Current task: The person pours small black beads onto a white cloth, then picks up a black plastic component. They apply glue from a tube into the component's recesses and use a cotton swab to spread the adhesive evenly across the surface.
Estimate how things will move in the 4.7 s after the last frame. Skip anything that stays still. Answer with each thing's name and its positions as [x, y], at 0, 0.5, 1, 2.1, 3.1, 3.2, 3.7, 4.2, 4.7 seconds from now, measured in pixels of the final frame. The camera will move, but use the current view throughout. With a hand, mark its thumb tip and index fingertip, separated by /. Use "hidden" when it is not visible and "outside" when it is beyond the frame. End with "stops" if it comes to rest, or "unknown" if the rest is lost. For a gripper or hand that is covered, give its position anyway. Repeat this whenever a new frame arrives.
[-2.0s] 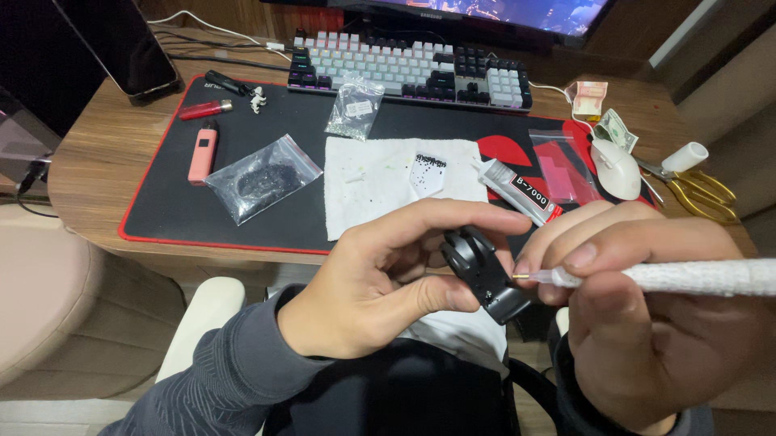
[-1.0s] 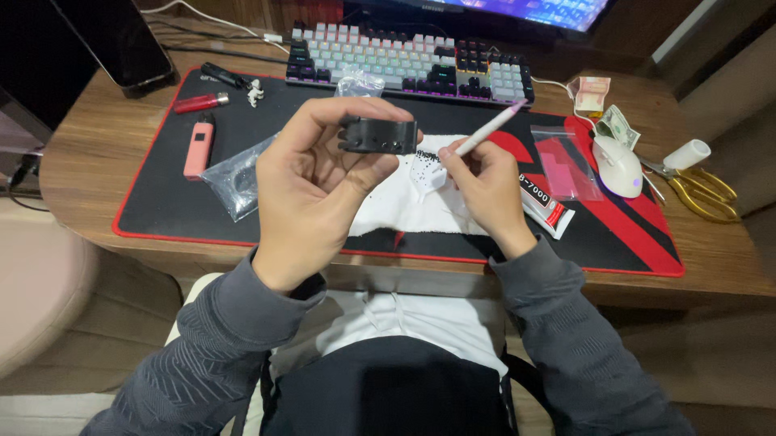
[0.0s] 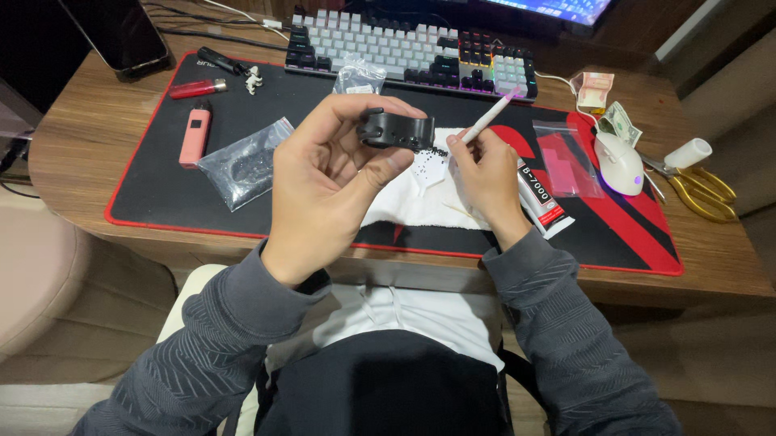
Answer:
black plastic clip component: [396, 131] [400, 133] [406, 139] [409, 141] [444, 175] [455, 182] [463, 198] stops
white picker pen with pink end: [481, 124] [480, 122] [490, 120] [480, 122] [692, 132] [690, 163] [676, 199] stops
left hand: [409, 155]/[398, 117] [412, 156]/[401, 118] [416, 162]/[410, 123] [418, 163]/[412, 126] [449, 191]/[448, 158] [458, 199]/[455, 165] [467, 209]/[462, 181] stops
right hand: [453, 137]/[454, 142] [451, 137]/[452, 143] [458, 134]/[458, 137] [451, 138]/[452, 144] [578, 136]/[566, 149] [567, 164]/[560, 174] [542, 182]/[548, 187] stops

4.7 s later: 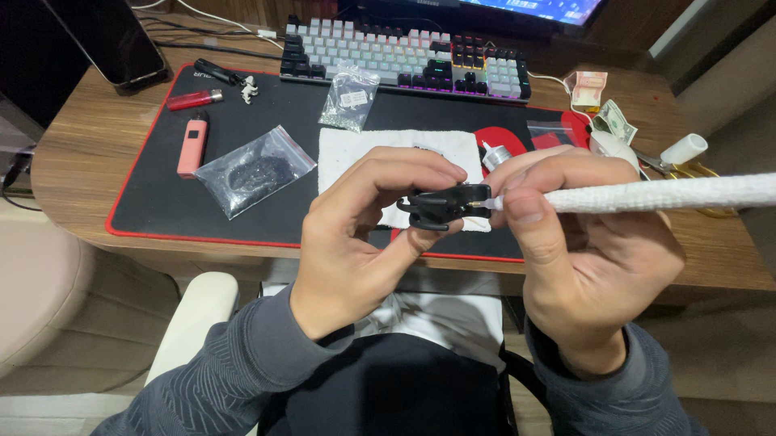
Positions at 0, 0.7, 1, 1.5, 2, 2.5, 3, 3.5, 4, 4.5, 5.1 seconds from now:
black plastic clip component: [446, 205] [316, 91] [331, 99] [345, 107] [350, 110] [354, 112] [357, 114] [359, 116] [362, 119] stops
white picker pen with pink end: [649, 195] [527, 103] [480, 125] [468, 133] [462, 130] [464, 129] [465, 128] [459, 131] [458, 129] [475, 125] [463, 138]
left hand: [452, 216]/[446, 189] [339, 115]/[313, 93] [348, 119]/[321, 97] [359, 126]/[337, 102] [365, 130]/[343, 104] [367, 133]/[345, 107] [371, 136]/[348, 111] [372, 136]/[350, 113] [374, 139]/[353, 114] stops
right hand: [521, 185]/[530, 189] [487, 115]/[484, 117] [450, 138]/[449, 141] [432, 153]/[433, 154] [427, 149]/[430, 151] [429, 147]/[429, 149] [431, 144]/[432, 147] [424, 152]/[426, 153] [427, 152]/[428, 155] [445, 139]/[437, 142] [431, 151]/[429, 156]

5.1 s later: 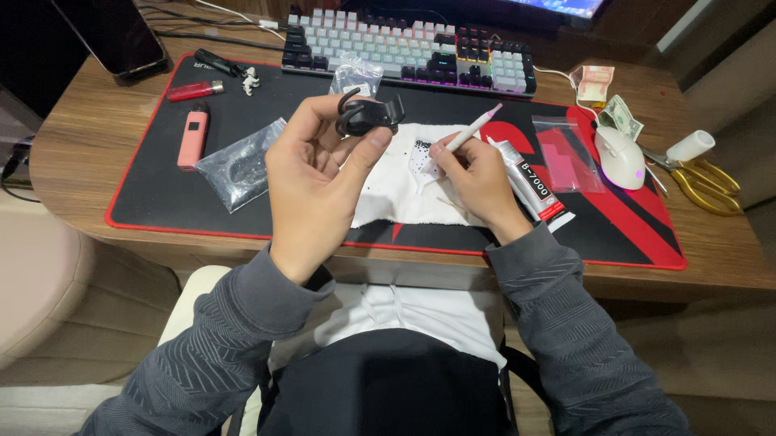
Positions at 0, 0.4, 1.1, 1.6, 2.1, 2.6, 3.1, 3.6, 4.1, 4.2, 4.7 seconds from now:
black plastic clip component: [370, 115] [374, 118] [378, 121] [381, 123] [382, 125] [382, 126] [397, 138] [451, 195] [451, 219] stops
white picker pen with pink end: [468, 132] [470, 133] [466, 135] [472, 133] [471, 130] [471, 131] [543, 98] [674, 206] [661, 233] [661, 236] [654, 241]
left hand: [384, 135]/[363, 109] [386, 138]/[366, 116] [389, 140]/[371, 118] [391, 143]/[373, 120] [393, 144]/[375, 120] [394, 145]/[376, 122] [408, 158]/[392, 133] [454, 207]/[442, 183] [450, 227]/[443, 202] [452, 226]/[442, 203] [449, 237]/[442, 205]
right hand: [436, 145]/[434, 151] [436, 143]/[433, 155] [433, 147]/[429, 154] [441, 138]/[436, 151] [438, 143]/[436, 150] [439, 143]/[435, 149] [507, 100]/[491, 112] [587, 182]/[572, 189] [563, 197]/[555, 207] [562, 199]/[552, 208] [555, 210]/[548, 209]

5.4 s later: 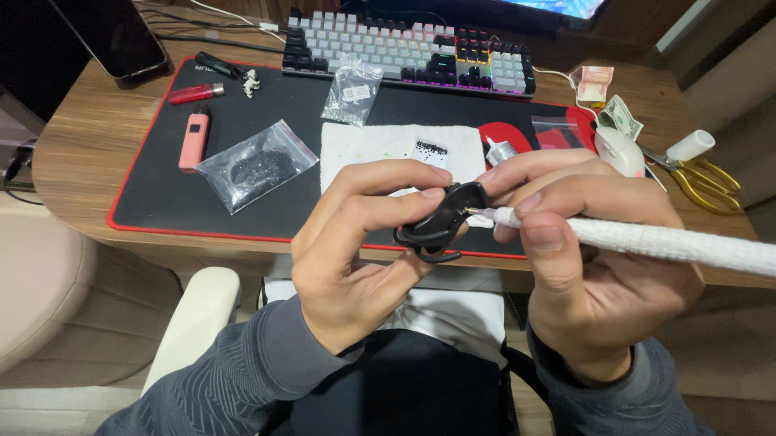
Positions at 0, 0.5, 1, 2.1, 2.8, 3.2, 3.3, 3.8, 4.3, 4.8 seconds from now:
black plastic clip component: [441, 219] [441, 219] [442, 221] [442, 219] [443, 219] [440, 213] [438, 208] [417, 174] [413, 172] [409, 168]
white picker pen with pink end: [643, 240] [644, 238] [641, 243] [643, 241] [641, 242] [645, 236] [651, 233] [661, 175] [558, 108] [508, 118]
left hand: [442, 240]/[435, 204] [440, 236]/[433, 205] [435, 235]/[434, 205] [440, 241]/[434, 205] [440, 241]/[434, 205] [449, 229]/[435, 197] [449, 223]/[435, 191] [433, 193]/[419, 160] [429, 189]/[415, 158] [427, 186]/[409, 156]
right hand: [540, 205]/[537, 208] [540, 204]/[532, 208] [542, 211]/[539, 212] [539, 206]/[535, 210] [534, 208]/[534, 209] [560, 203]/[552, 207] [566, 205]/[557, 204] [621, 154]/[594, 162] [504, 102]/[497, 115] [467, 120]/[465, 131]

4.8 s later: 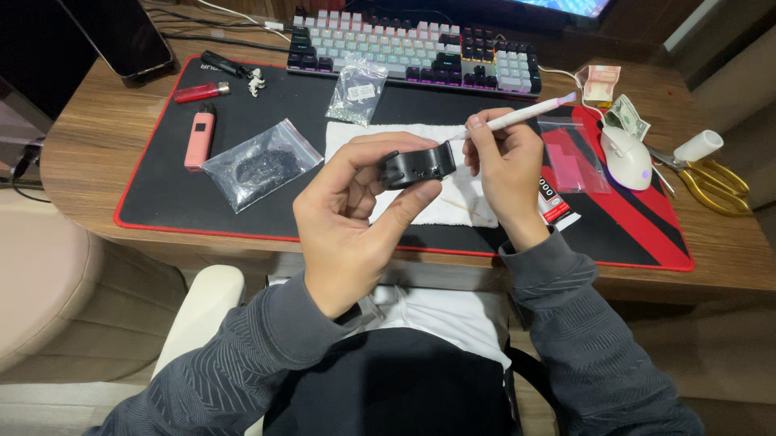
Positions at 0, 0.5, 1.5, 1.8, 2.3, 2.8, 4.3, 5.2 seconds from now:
black plastic clip component: [417, 166] [386, 138] [388, 137] [390, 139] [391, 140] [417, 163] [428, 225] [428, 226]
white picker pen with pink end: [515, 116] [496, 127] [473, 122] [472, 123] [481, 121] [633, 138] [622, 319] [615, 324]
left hand: [435, 184]/[417, 154] [405, 158]/[384, 129] [404, 157]/[381, 130] [407, 158]/[386, 132] [406, 158]/[388, 133] [427, 176]/[410, 152] [439, 248]/[417, 214] [440, 246]/[420, 215]
right hand: [473, 118]/[471, 130] [462, 133]/[462, 141] [439, 137]/[440, 144] [438, 139]/[439, 145] [445, 136]/[446, 141] [549, 127]/[538, 140] [511, 269]/[504, 244] [507, 269]/[503, 245]

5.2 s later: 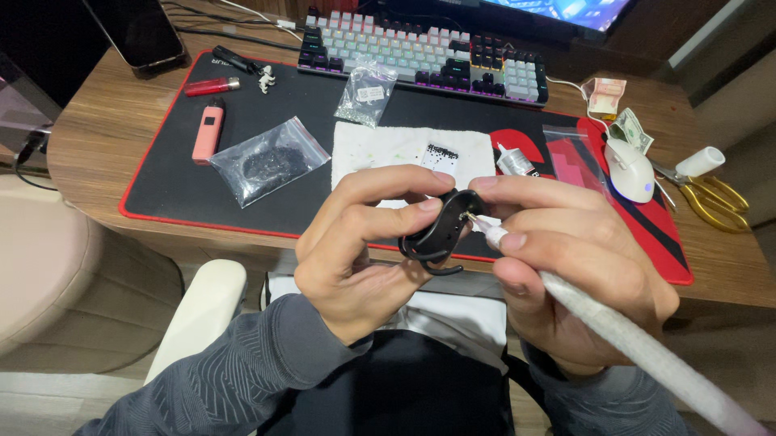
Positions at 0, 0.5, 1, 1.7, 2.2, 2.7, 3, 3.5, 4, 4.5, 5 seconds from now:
black plastic clip component: [441, 228] [443, 227] [441, 226] [441, 225] [442, 216] [433, 198] [374, 124] [372, 121] [381, 127] [384, 131] [391, 134]
white picker pen with pink end: [623, 332] [631, 332] [622, 329] [621, 327] [656, 300] [681, 241] [551, 113] [489, 126] [480, 128] [468, 134] [503, 120]
left hand: [452, 248]/[434, 217] [455, 243]/[434, 215] [451, 245]/[431, 214] [452, 243]/[432, 213] [463, 229]/[437, 197] [458, 209]/[428, 179] [388, 140]/[377, 112] [381, 138]/[374, 112] [388, 144]/[380, 118] [391, 148]/[385, 121] [397, 152]/[391, 125]
right hand: [517, 274]/[512, 250] [522, 276]/[516, 248] [517, 276]/[512, 246] [516, 269]/[510, 246] [580, 275]/[569, 238] [642, 218]/[622, 196] [495, 115]/[495, 121] [452, 134]/[453, 143] [444, 141]/[445, 147] [435, 150]/[435, 154] [466, 128]/[463, 130]

